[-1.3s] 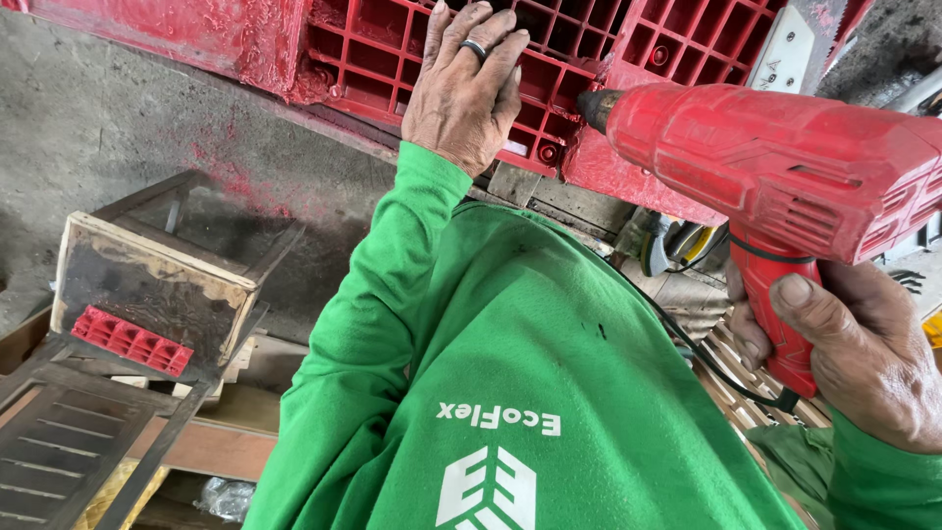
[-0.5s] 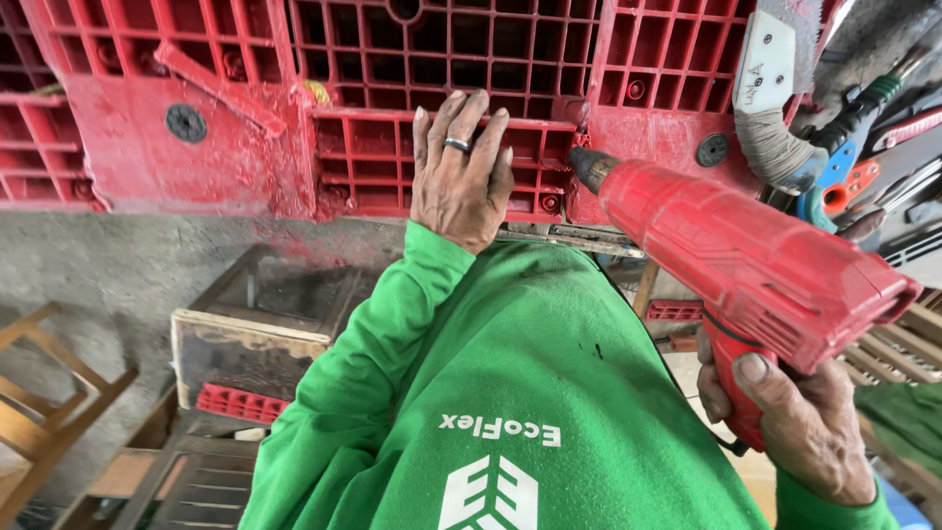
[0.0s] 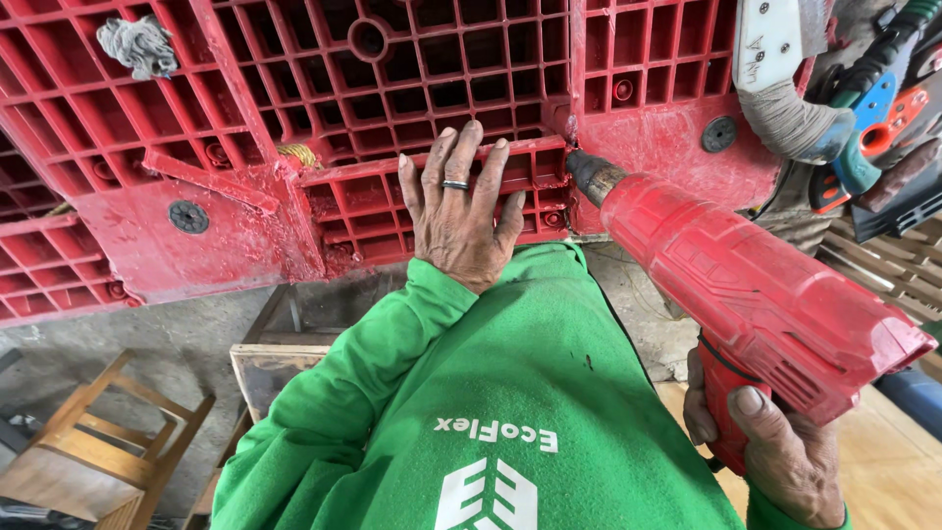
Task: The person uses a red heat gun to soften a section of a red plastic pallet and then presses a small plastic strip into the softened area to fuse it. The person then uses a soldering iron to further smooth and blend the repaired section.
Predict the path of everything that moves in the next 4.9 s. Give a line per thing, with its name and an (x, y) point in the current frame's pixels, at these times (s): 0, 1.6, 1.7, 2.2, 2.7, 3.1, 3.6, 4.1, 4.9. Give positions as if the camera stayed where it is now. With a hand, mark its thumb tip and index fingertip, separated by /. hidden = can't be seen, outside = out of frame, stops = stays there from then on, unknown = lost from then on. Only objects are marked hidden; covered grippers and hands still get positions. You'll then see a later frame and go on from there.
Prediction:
red heat gun: (743, 287) (757, 262) (764, 274) (750, 269) (741, 282) stops
left hand: (523, 197)/(502, 143) outside outside (501, 188)/(501, 176) (489, 148)/(493, 125) (492, 146)/(497, 120) (492, 146)/(497, 119) (492, 148)/(499, 120) (475, 144)/(483, 117)
right hand: (752, 396)/(724, 331) (780, 388)/(741, 336) (777, 391)/(740, 333) (767, 384)/(730, 329) (759, 397)/(723, 327) (753, 404)/(718, 334) stops

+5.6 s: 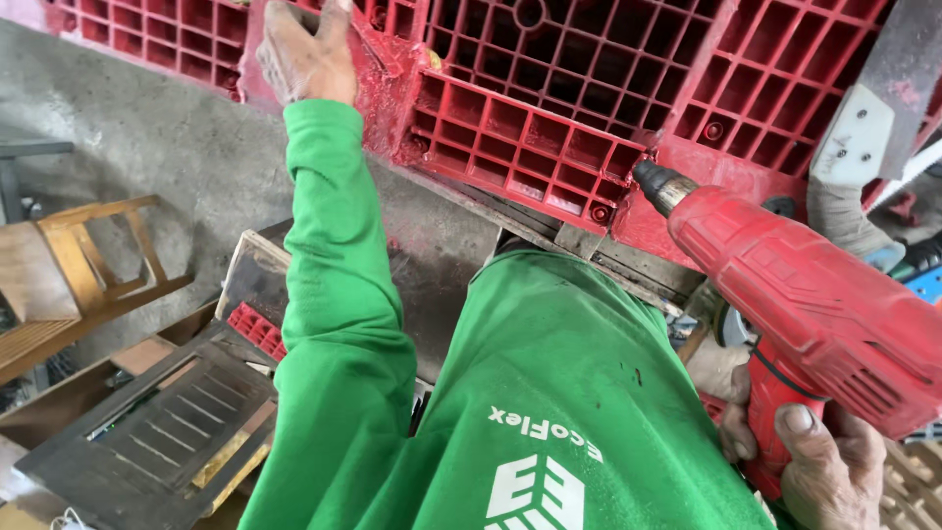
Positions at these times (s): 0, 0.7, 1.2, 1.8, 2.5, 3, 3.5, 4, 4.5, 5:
red heat gun: (795, 294) (812, 339) (816, 356) (829, 365) (817, 370) (820, 370) (817, 383) (831, 396) (820, 398) (840, 365)
thin red plastic strip: (358, 29) (583, 84) (683, 120) (677, 136) (686, 147) (676, 152) (671, 167) (665, 179) (662, 183) (664, 142)
left hand: outside/(313, 21) (587, 82)/(570, 74) (691, 117)/(677, 113) (669, 143)/(667, 122) (665, 151)/(658, 145) (654, 161)/(650, 152) (650, 181)/(664, 160) (635, 195)/(653, 169) (629, 209)/(647, 173) (624, 180)/(642, 133)
right hand: (794, 409)/(760, 361) (780, 436)/(757, 382) (768, 447)/(757, 390) (782, 449)/(742, 405) (760, 458)/(755, 393) (762, 464)/(753, 396) (760, 477)/(752, 400) (775, 488)/(732, 420) (767, 487)/(762, 413) (778, 469)/(783, 371)

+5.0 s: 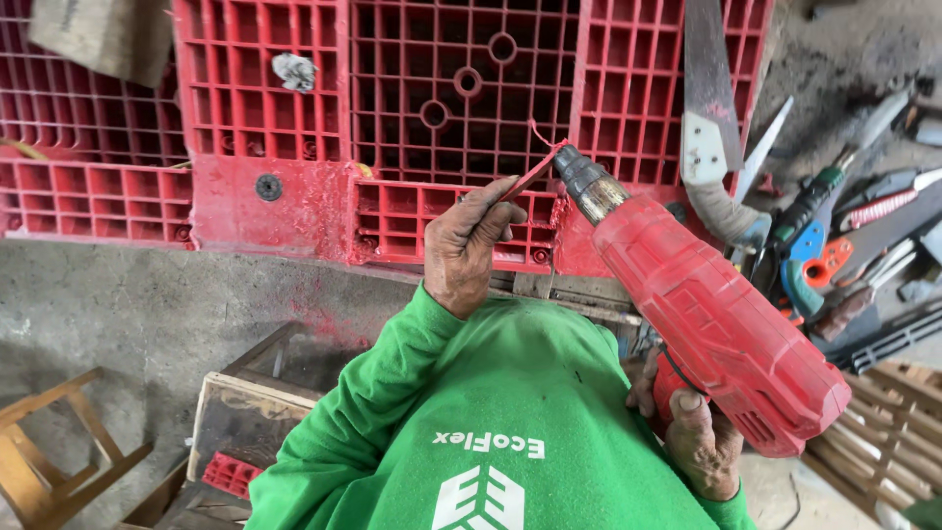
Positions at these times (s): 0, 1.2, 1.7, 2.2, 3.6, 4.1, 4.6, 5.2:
red heat gun: (702, 306) (662, 261) (646, 274) (639, 289) (650, 285) (651, 282) (620, 242) (588, 220)
thin red plastic strip: (525, 178) (470, 178) (480, 161) (490, 156) (503, 152) (500, 149) (451, 170) (472, 191)
left hand: (508, 211)/(512, 177) (461, 208)/(464, 176) (459, 185)/(471, 163) (458, 164)/(481, 160) (479, 162)/(499, 176) (490, 163)/(491, 164) (449, 199)/(445, 178) (477, 217)/(469, 197)
right hand: (686, 398)/(676, 329) (661, 345)/(646, 289) (630, 350)/(627, 296) (617, 359)/(617, 314) (626, 354)/(621, 319) (631, 350)/(627, 309) (597, 321)/(604, 267) (576, 304)/(570, 255)

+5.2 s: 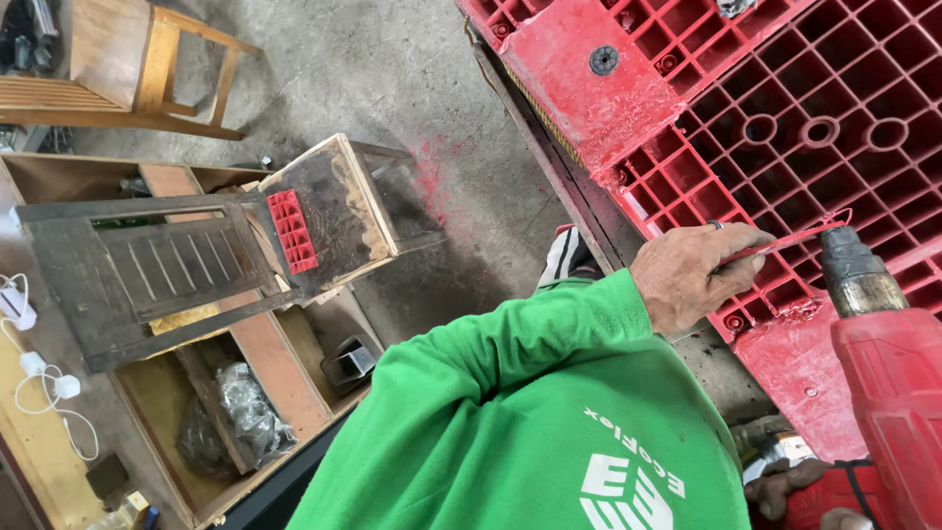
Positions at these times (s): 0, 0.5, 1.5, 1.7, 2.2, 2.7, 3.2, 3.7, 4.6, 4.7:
red heat gun: (898, 397) (888, 400) (897, 475) (899, 473) (886, 469) (860, 477) (853, 479) (810, 446) (766, 409) (767, 409)
thin red plastic strip: (780, 243) (773, 245) (811, 229) (812, 227) (815, 219) (824, 225) (825, 222) (819, 200) (808, 178) (812, 181)
left hand: (759, 272)/(765, 242) (747, 268)/(755, 244) (778, 242)/(793, 220) (775, 239)/(794, 216) (777, 238)/(800, 210) (782, 243)/(806, 215) (783, 243)/(808, 216) (768, 220)/(794, 192) (765, 190)/(795, 173) (765, 190)/(794, 172)
right hand: (798, 453)/(813, 390) (795, 444)/(802, 377) (817, 526)/(802, 473) (820, 525)/(799, 469) (818, 523)/(803, 461) (782, 519)/(765, 470) (772, 511)/(778, 463) (720, 458)/(722, 444) (678, 409)/(696, 402) (676, 409)/(691, 402)

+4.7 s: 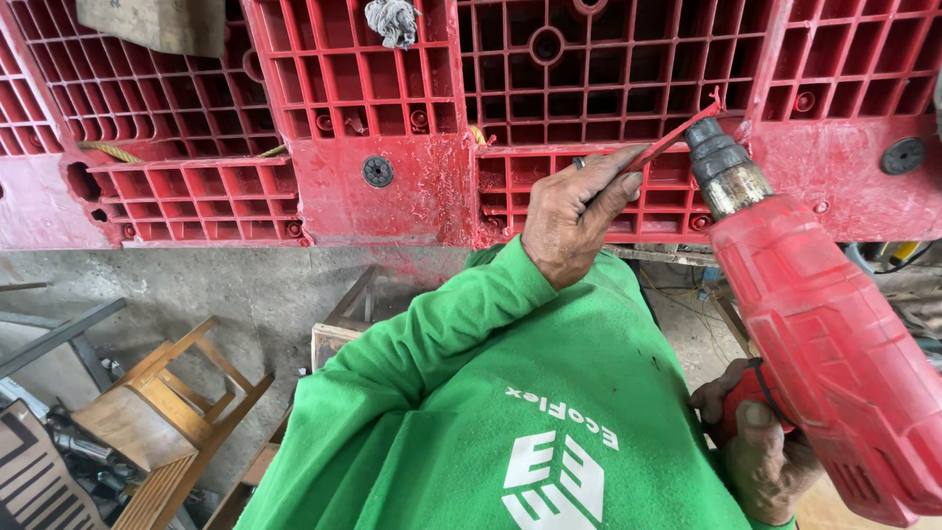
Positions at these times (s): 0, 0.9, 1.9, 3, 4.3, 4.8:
red heat gun: (824, 331) (869, 271) (885, 267) (895, 267) (893, 273) (902, 273)
thin red plastic strip: (661, 144) (681, 103) (699, 98) (696, 100) (694, 100) (706, 95)
left hand: (635, 183)/(642, 146) (653, 150)/(658, 118) (678, 134)/(682, 99) (674, 133)/(675, 100) (668, 137)/(673, 96) (682, 132)/(687, 98)
right hand: (756, 406)/(762, 367) (820, 363)/(826, 319) (850, 341)/(837, 299) (856, 340)/(842, 301) (851, 345)/(843, 304) (855, 347)/(847, 291)

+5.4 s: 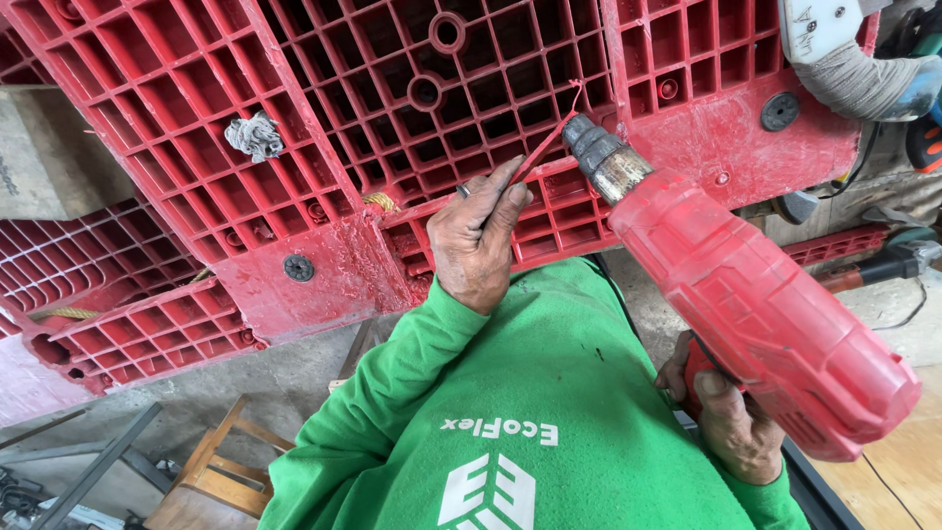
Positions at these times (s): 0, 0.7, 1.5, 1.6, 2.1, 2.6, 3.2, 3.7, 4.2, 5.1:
red heat gun: (746, 297) (731, 309) (763, 298) (765, 291) (745, 287) (733, 306) (736, 322) (747, 313) (752, 318) (751, 320)
thin red plastic strip: (537, 153) (518, 178) (501, 235) (500, 235) (489, 248) (491, 254) (492, 263) (500, 259) stops
left hand: (523, 193)/(517, 158) (505, 221)/(508, 187) (508, 279)/(497, 247) (509, 281)/(498, 249) (503, 288)/(491, 259) (502, 294)/(491, 264) (499, 304)/(495, 274) (505, 299)/(499, 268) stops
right hand: (706, 380)/(703, 319) (702, 394)/(698, 351) (767, 398)/(744, 341) (771, 391)/(742, 322) (745, 390)/(728, 338) (739, 403)/(721, 341) (729, 418)/(727, 364) (751, 413)/(735, 355) (752, 420)/(742, 363) (747, 422)/(734, 367)

